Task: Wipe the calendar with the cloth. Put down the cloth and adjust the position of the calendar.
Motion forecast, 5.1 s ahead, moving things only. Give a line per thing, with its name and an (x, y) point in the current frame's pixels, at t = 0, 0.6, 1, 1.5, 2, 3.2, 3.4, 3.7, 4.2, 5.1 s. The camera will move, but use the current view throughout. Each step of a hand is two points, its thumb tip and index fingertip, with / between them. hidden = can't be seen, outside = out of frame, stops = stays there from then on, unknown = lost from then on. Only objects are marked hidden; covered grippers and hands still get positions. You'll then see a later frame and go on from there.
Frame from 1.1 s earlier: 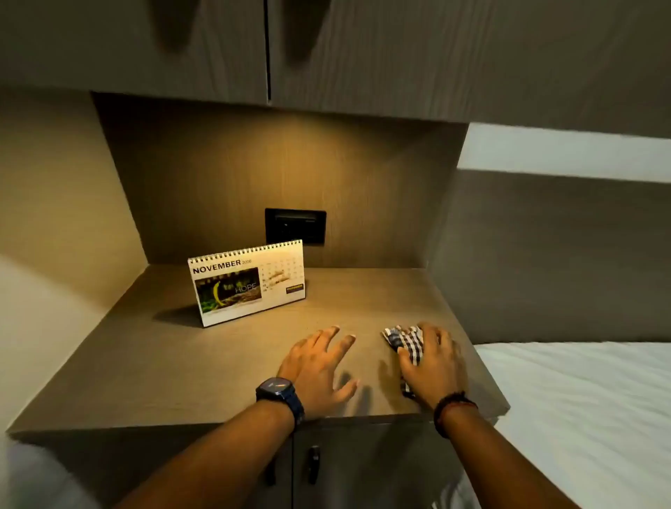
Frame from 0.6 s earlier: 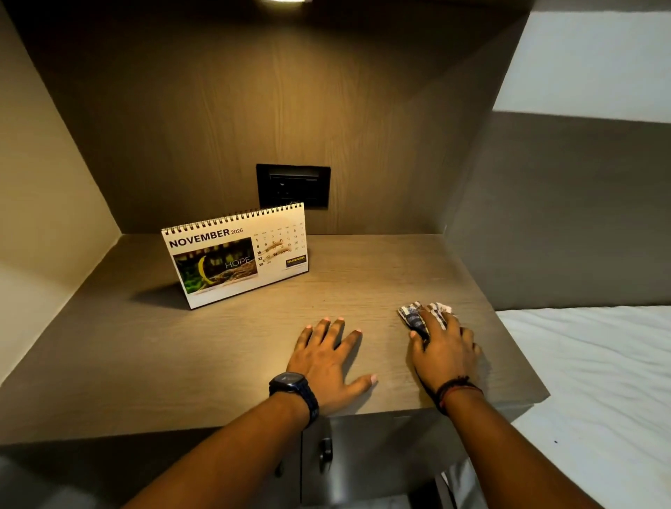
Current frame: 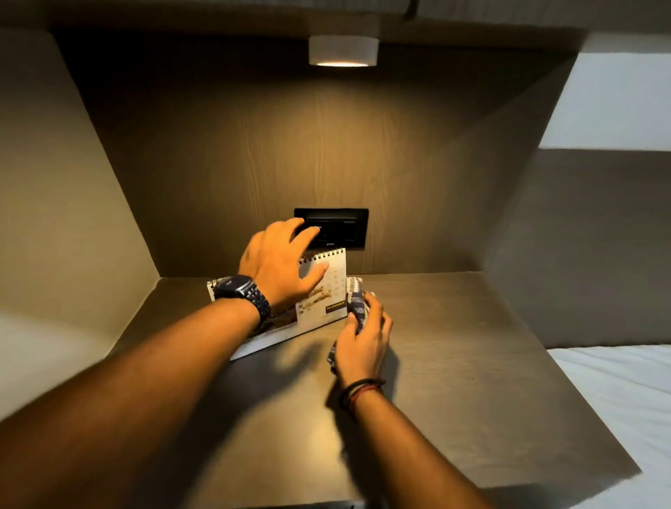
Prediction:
checkered cloth: (354, 306) (312, 297) (303, 302) (310, 300) (310, 291) (302, 305) (293, 314) (289, 317) (354, 338) (477, 376)
left hand: (323, 263)/(312, 231) (308, 260)/(317, 243) (310, 264)/(313, 243) (311, 265)/(314, 242) (310, 264)/(315, 242) (311, 267)/(315, 242) (311, 267)/(315, 242) (311, 268)/(315, 241) (312, 269)/(315, 242) (445, 425)/(428, 364)
right hand: (353, 319)/(366, 292) (306, 319)/(324, 290) (296, 327)/(312, 294) (301, 323)/(324, 296) (303, 315)/(319, 286) (296, 326)/(308, 297) (288, 335)/(300, 304) (284, 331)/(299, 301) (271, 333)/(278, 304) (472, 394)/(469, 360)

